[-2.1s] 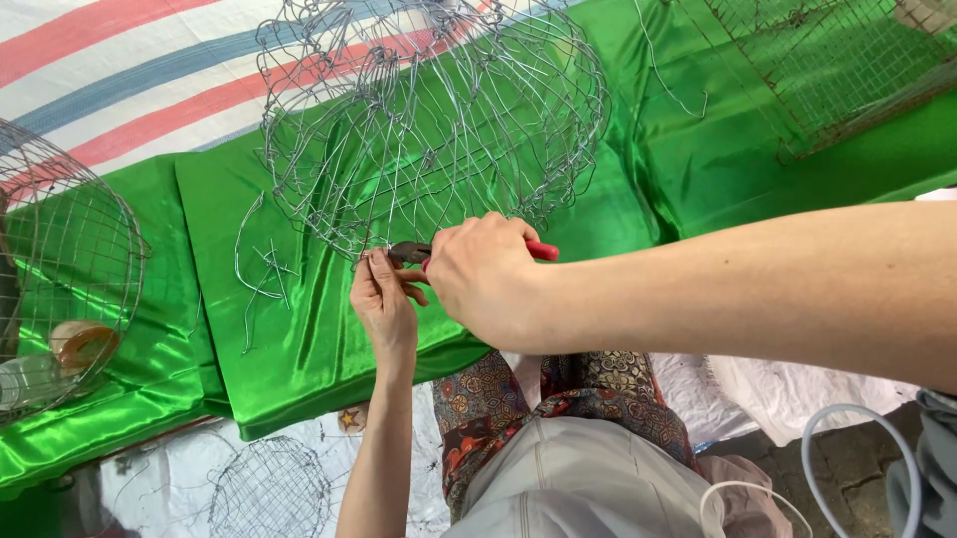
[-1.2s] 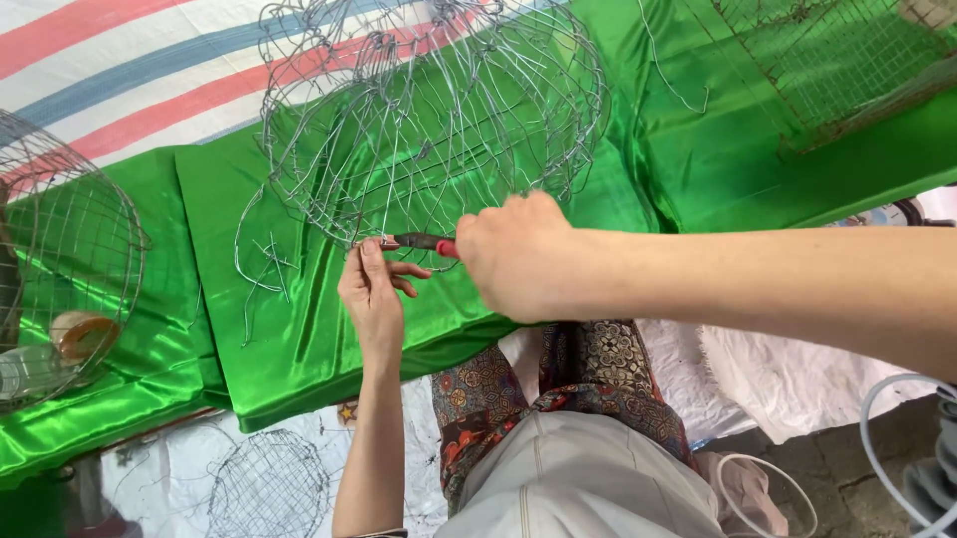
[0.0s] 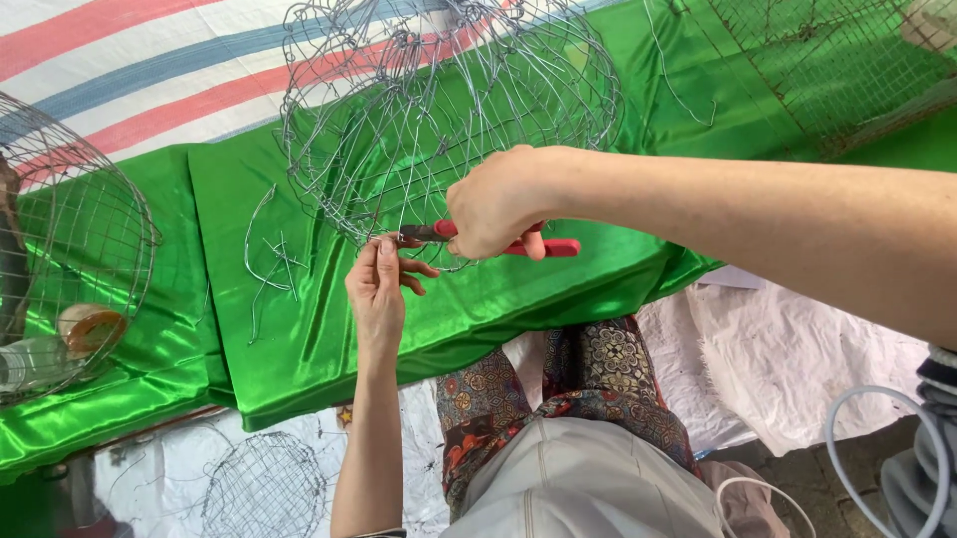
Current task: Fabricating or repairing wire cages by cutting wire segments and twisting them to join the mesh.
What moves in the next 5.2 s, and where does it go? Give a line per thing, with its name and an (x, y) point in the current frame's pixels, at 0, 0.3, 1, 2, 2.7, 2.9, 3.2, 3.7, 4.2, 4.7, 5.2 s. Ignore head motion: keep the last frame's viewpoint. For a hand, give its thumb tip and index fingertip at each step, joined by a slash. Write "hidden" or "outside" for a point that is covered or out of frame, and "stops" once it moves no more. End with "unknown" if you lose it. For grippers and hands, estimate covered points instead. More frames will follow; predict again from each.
red-handled pliers: (476, 236) (475, 232) (472, 241) (459, 251) (453, 247) (448, 245) (445, 247) (467, 252) (473, 259) (472, 268) (462, 258)
left hand: (382, 243)/(405, 237) (380, 241)/(405, 239) (383, 242)/(407, 250) stops
right hand: (457, 248)/(496, 250) (468, 233)/(477, 240) (465, 243)/(476, 244) (472, 266)/(484, 253) (463, 268)/(471, 264) (459, 258)/(465, 260) (466, 260)/(472, 263) (473, 252)/(479, 244) (478, 255)/(480, 237) (481, 268)/(477, 242) (476, 264)/(479, 250)

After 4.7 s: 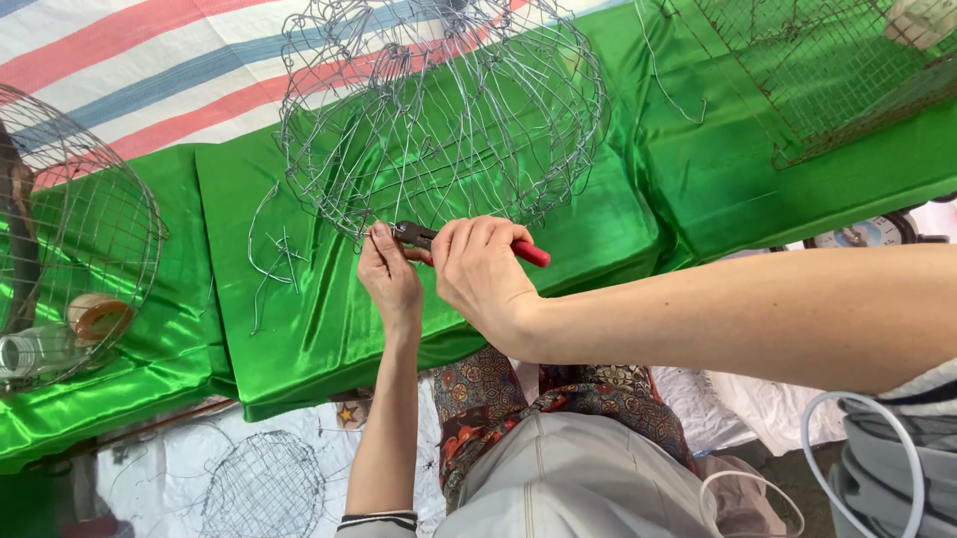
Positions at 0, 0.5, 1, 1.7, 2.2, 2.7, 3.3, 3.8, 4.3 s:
red-handled pliers: (467, 244) (458, 239) (525, 250) (766, 153) (717, 172) (717, 178) (717, 179) (721, 177) (729, 189)
left hand: (376, 228)/(403, 242) (379, 225)/(406, 237) (389, 224)/(404, 218) (395, 226)/(401, 218) (390, 251)/(382, 230) (389, 294)/(386, 286) (391, 297)/(389, 287) (393, 295)/(389, 289) (306, 162)/(286, 149)
right hand: (476, 248)/(473, 223) (473, 249)/(476, 236) (517, 265)/(534, 260) (737, 160)/(764, 171) (693, 178)/(721, 158) (689, 187)/(721, 155) (683, 188)/(715, 155) (686, 183)/(717, 152) (648, 57)/(651, 41)

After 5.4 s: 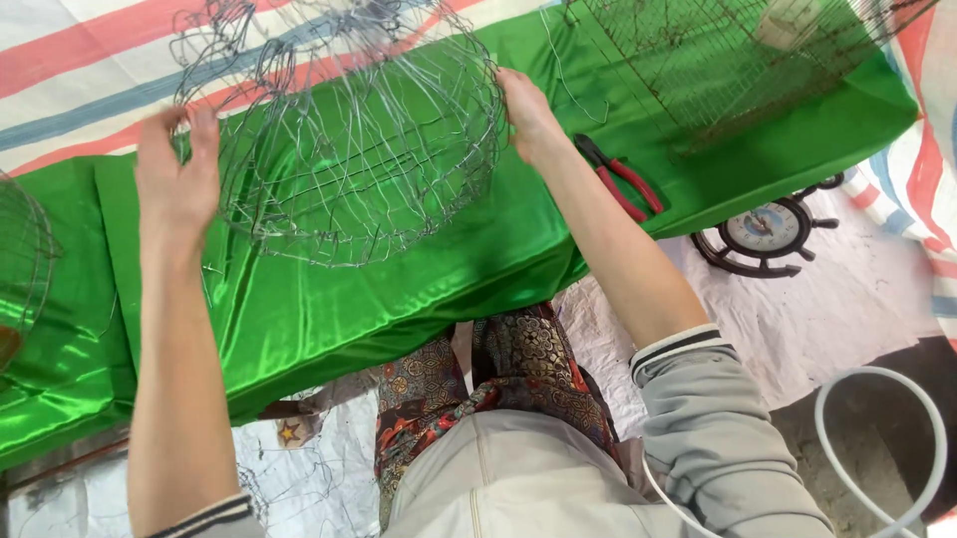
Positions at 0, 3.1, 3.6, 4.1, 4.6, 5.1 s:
silver wire dome cage: (347, 120) (321, 114) (332, 116) (340, 117) (340, 117) (330, 119)
left hand: (207, 102)/(183, 104) (38, 72)/(1, 2) unknown
right hand: (498, 74)/(500, 72) (484, 217)/(497, 188) (484, 218)/(497, 188) (501, 205)/(504, 182) (405, 192)/(394, 177) (401, 217)/(391, 185)

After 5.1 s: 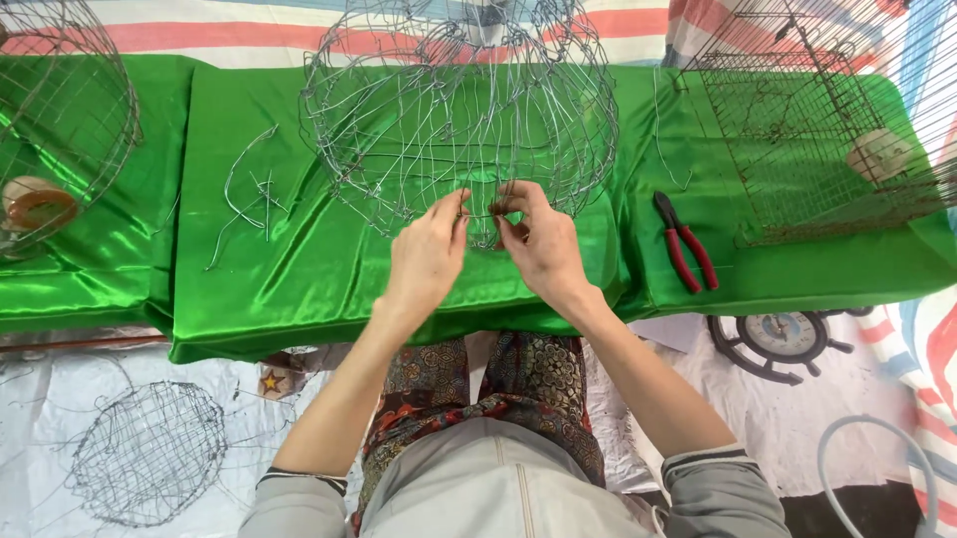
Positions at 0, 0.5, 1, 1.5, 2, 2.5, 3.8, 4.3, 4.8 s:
left hand: (461, 221)/(467, 196) (451, 223)/(464, 216) (446, 225)/(468, 212) (461, 220)/(466, 208) (462, 236)/(465, 232) (462, 233)/(466, 228) (324, 259)/(327, 249) stops
right hand: (500, 226)/(503, 194) (505, 223)/(498, 208) (503, 220)/(499, 207) (503, 221)/(501, 209) (500, 237)/(499, 229) (500, 237)/(500, 227) unknown

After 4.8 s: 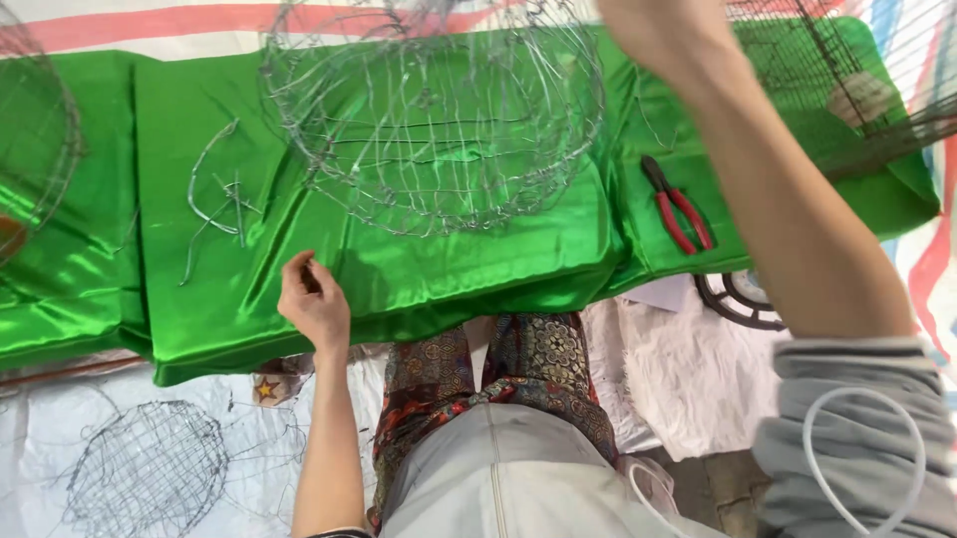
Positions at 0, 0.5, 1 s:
right hand: (649, 29)/(636, 45) (626, 456)/(618, 460) (605, 468)/(611, 466)

